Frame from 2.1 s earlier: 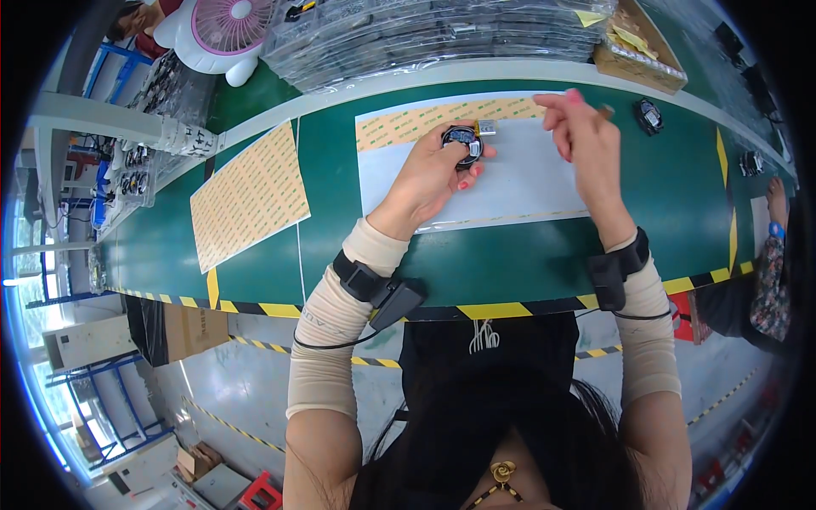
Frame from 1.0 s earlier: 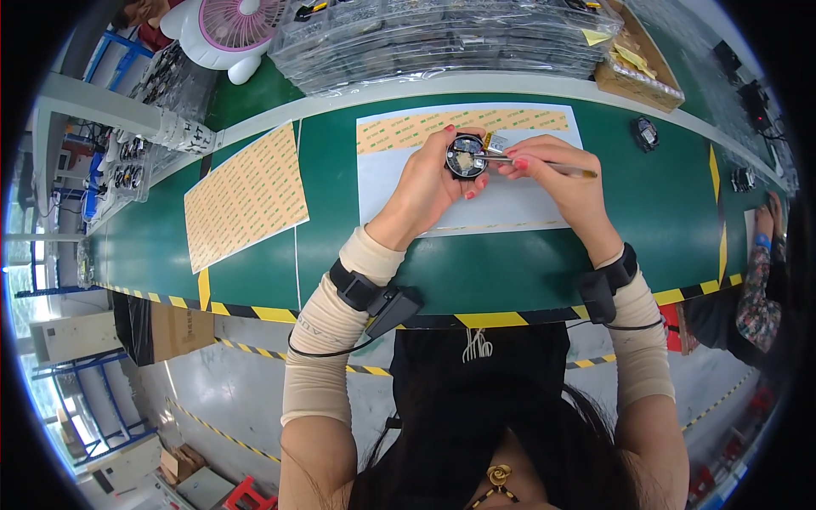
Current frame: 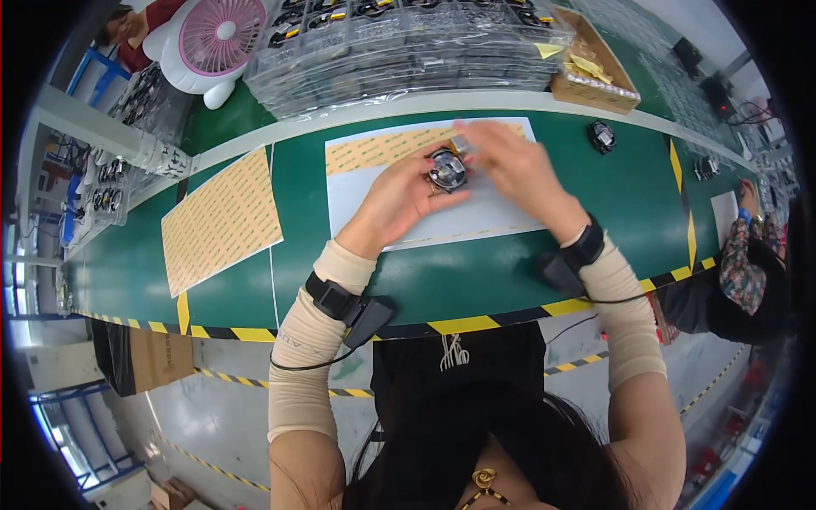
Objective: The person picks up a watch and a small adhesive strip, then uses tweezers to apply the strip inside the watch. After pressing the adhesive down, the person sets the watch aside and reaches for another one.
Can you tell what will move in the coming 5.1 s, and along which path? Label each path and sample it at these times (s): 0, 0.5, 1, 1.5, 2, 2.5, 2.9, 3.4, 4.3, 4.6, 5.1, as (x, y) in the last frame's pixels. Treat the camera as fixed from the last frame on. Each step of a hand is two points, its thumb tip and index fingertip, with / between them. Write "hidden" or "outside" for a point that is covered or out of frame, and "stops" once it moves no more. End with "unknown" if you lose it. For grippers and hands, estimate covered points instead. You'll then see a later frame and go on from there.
black watch case with battery: (446, 170) (446, 175) (442, 175) (449, 173) (466, 179) (469, 176) (606, 114) (606, 132) stops
black watch case with battery: (283, 37) (283, 37) (283, 37) (283, 37) (283, 37) (283, 37) (283, 37) (283, 37) (283, 37) (302, 11) (440, 172)
metal tweezers: (591, 117) (486, 191) (486, 198) (499, 178) (511, 158) (517, 150) (521, 144) (526, 138) (509, 144) (506, 145) (518, 148)
left hand: (430, 157)/(454, 146) (437, 162)/(438, 154) (442, 164)/(433, 156) (447, 168)/(447, 153) (455, 172)/(473, 157) (453, 173)/(471, 157) (404, 136)/(415, 118) (436, 179)/(447, 155) (284, 28)/(272, 37) (295, 15)/(294, 23) (425, 165)/(448, 161)
right hand: (492, 144)/(473, 126) (474, 180)/(467, 163) (461, 182)/(461, 167) (462, 177)/(464, 160) (472, 179)/(474, 169) (466, 187)/(470, 172) (608, 115)/(612, 108) (524, 114)/(509, 132) (506, 131)/(493, 134) (505, 130)/(492, 136) (526, 133)/(508, 131)

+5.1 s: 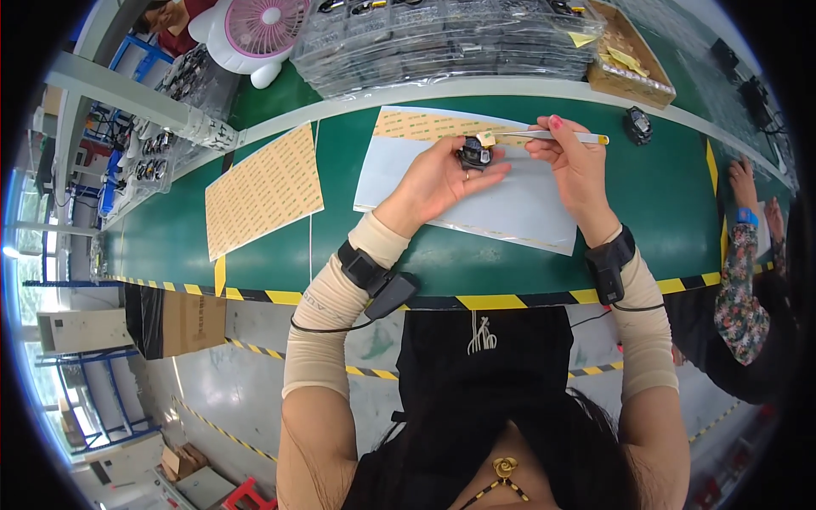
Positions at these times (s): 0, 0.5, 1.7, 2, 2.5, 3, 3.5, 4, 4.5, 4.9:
black watch case with battery: (474, 153) (470, 157) (473, 155) (479, 156) (483, 157) (485, 178) (480, 162) (482, 162) (499, 168) (510, 169)
metal tweezers: (551, 135) (535, 159) (538, 161) (544, 153) (642, 70) (599, 117) (523, 193) (530, 191) (549, 148) hidden
small tan adhesive strip: (486, 138) hidden (474, 159) (478, 165) hidden hidden hidden hidden hidden hidden
left hand: (462, 148)/(485, 146) (470, 151)/(485, 141) (461, 140)/(487, 127) (465, 140)/(493, 130) (467, 147)/(490, 136) (486, 167)/(491, 155) (472, 151)/(471, 146) (476, 156)/(481, 144) (484, 162)/(505, 149) (494, 164)/(517, 154)
right hand: (559, 120)/(542, 118) (524, 149)/(514, 143) (526, 157)/(514, 155) (537, 140)/(523, 144) (642, 57)/(638, 58) (518, 168)/(493, 146) (501, 168)/(501, 158) (507, 179)/(495, 166) (509, 170)/(506, 150) (510, 176)/(516, 156)

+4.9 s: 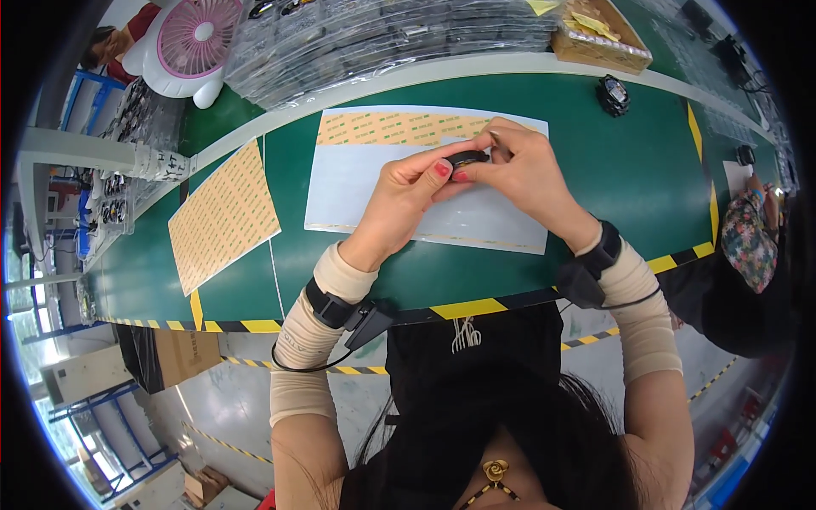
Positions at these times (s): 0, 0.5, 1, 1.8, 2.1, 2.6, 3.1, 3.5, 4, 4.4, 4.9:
black watch case with battery: (467, 162) (438, 146) (611, 94) (588, 102) stops
silver-rimmed watch case with battery: (292, 6) (292, 6) (292, 6) (292, 6) (292, 6) (292, 6) (297, 5) (426, 138) (423, 146) (423, 151) (426, 157)
metal tweezers: hidden hidden hidden (528, 116) (512, 114) (510, 117) (505, 129) (522, 77) (499, 127) (508, 140) (497, 157)
small tan adhesive strip: hidden hidden hidden (461, 133) (447, 129) (452, 140) (454, 160) (457, 90) (435, 148) (433, 154) (429, 161)
left hand: (447, 162)/(471, 146) (415, 138)/(436, 122) (444, 156)/(462, 144) (446, 175)/(447, 141) (434, 169)/(441, 137) (296, 21)/(299, 15) (291, 10)/(279, 19) (417, 131)/(440, 134) (423, 139)/(447, 131) (429, 157)/(442, 140) (424, 142)/(451, 142)
right hand: (468, 170)/(472, 147) (451, 173)/(457, 148) (598, 100)/(618, 92) (523, 99)/(510, 110) (507, 100)/(494, 102) (512, 103)/(499, 105) (505, 111)/(500, 116) (537, 73)/(530, 71) (504, 115)/(501, 111) (498, 139)/(492, 131) (486, 160)/(479, 152)

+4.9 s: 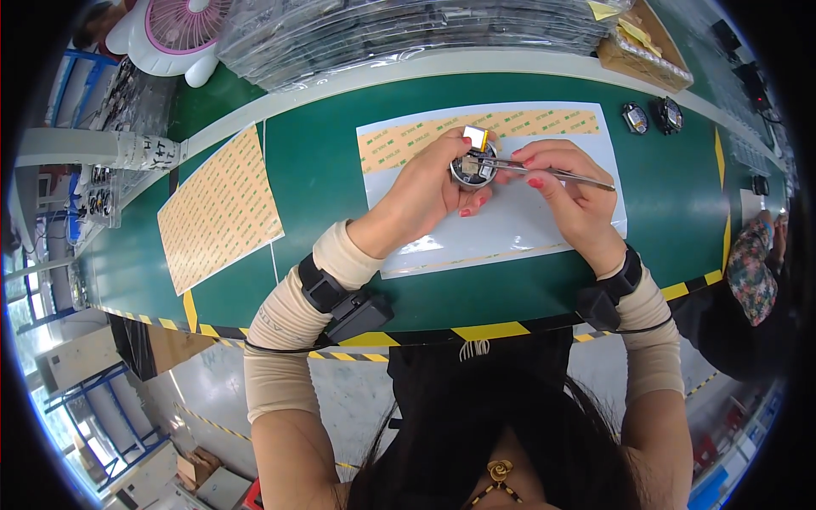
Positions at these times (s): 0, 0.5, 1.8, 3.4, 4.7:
silver-rimmed watch case with battery: (473, 166) (483, 168) (472, 149) (533, 152) (639, 100)
metal tweezers: (548, 173) (604, 123) (534, 186) hidden hidden
small tan adhesive strip: (469, 166) (528, 123) hidden hidden hidden
left hand: (464, 142)/(494, 144) (466, 141)/(502, 148) (466, 128)/(467, 120) (474, 136)/(490, 126) unknown
right hand: (536, 175)/(529, 164) (606, 108)/(586, 95) (513, 161)/(500, 145) (524, 163)/(546, 139) (621, 112)/(634, 98)

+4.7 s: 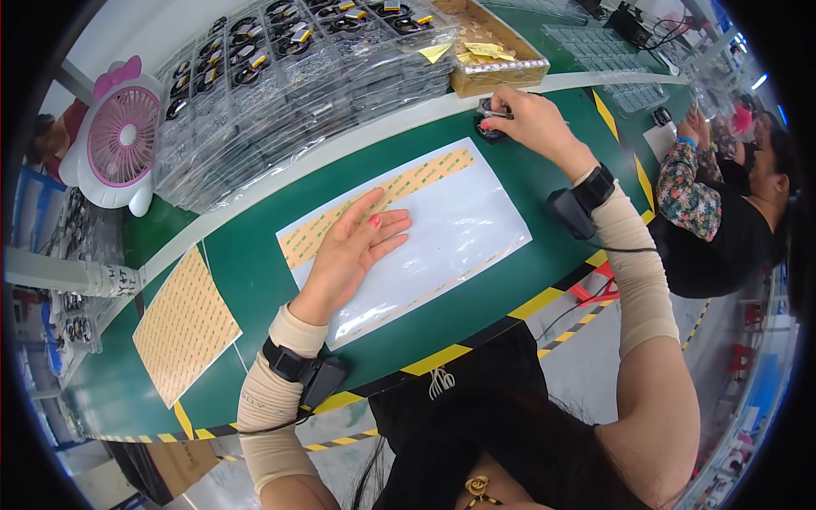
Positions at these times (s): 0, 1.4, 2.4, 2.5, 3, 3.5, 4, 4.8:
black watch case with battery: (490, 127) (528, 110) hidden hidden hidden hidden hidden hidden
silver-rimmed watch case with battery: (492, 112) (535, 103) hidden hidden (564, 99) stops
black watch case with battery: (411, 23) (411, 23) (402, 6) (382, 20) (355, 210) (345, 207) (356, 209) (363, 222)
metal tweezers: hidden hidden hidden outside (459, 142) (441, 178) (426, 183) (429, 217)
small tan adhesive strip: hidden hidden hidden hidden hidden (388, 212) (367, 208) (361, 227)
right hand: (489, 129)/(497, 111) (530, 121)/(542, 98) (400, 20)/(418, 6) (373, 41)/(392, 29) (438, 106)/(425, 141) (432, 165)/(426, 174) (425, 169)/(411, 170) (417, 220)/(400, 211)

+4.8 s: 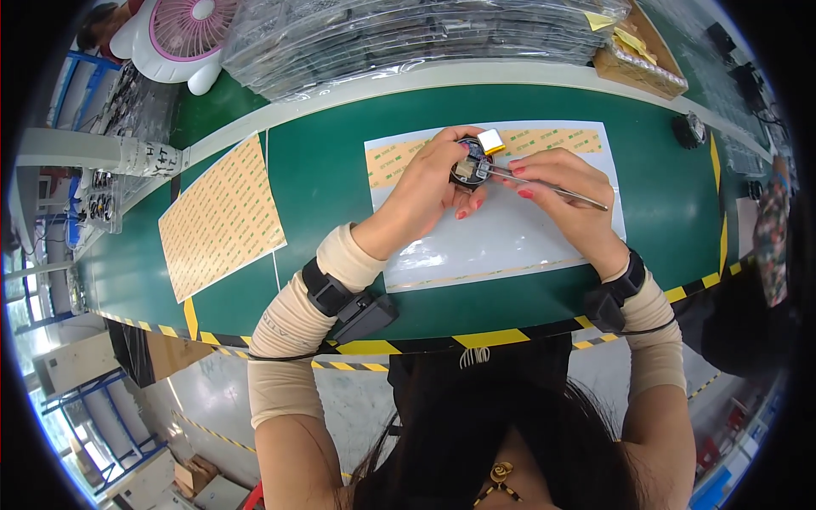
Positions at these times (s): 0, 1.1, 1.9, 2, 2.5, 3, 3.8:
black watch case with battery: (468, 163) (472, 169) (482, 173) (481, 170) (485, 164) (483, 163) (485, 170)
metal tweezers: (548, 189) (551, 194) (555, 177) (552, 176) (674, 84) (676, 84) (657, 136)
left hand: (461, 145)/(484, 140) (457, 139)/(489, 143) (472, 140)/(494, 145) (472, 140)/(493, 145) (477, 129)/(500, 136) (471, 133)/(494, 139) (477, 136)/(502, 146)
right hand: (533, 185)/(521, 170) (530, 197)/(519, 182) (542, 173)/(531, 163) (546, 168)/(535, 155) (684, 65)/(677, 53) (685, 69)/(673, 72) (674, 147)/(660, 125)

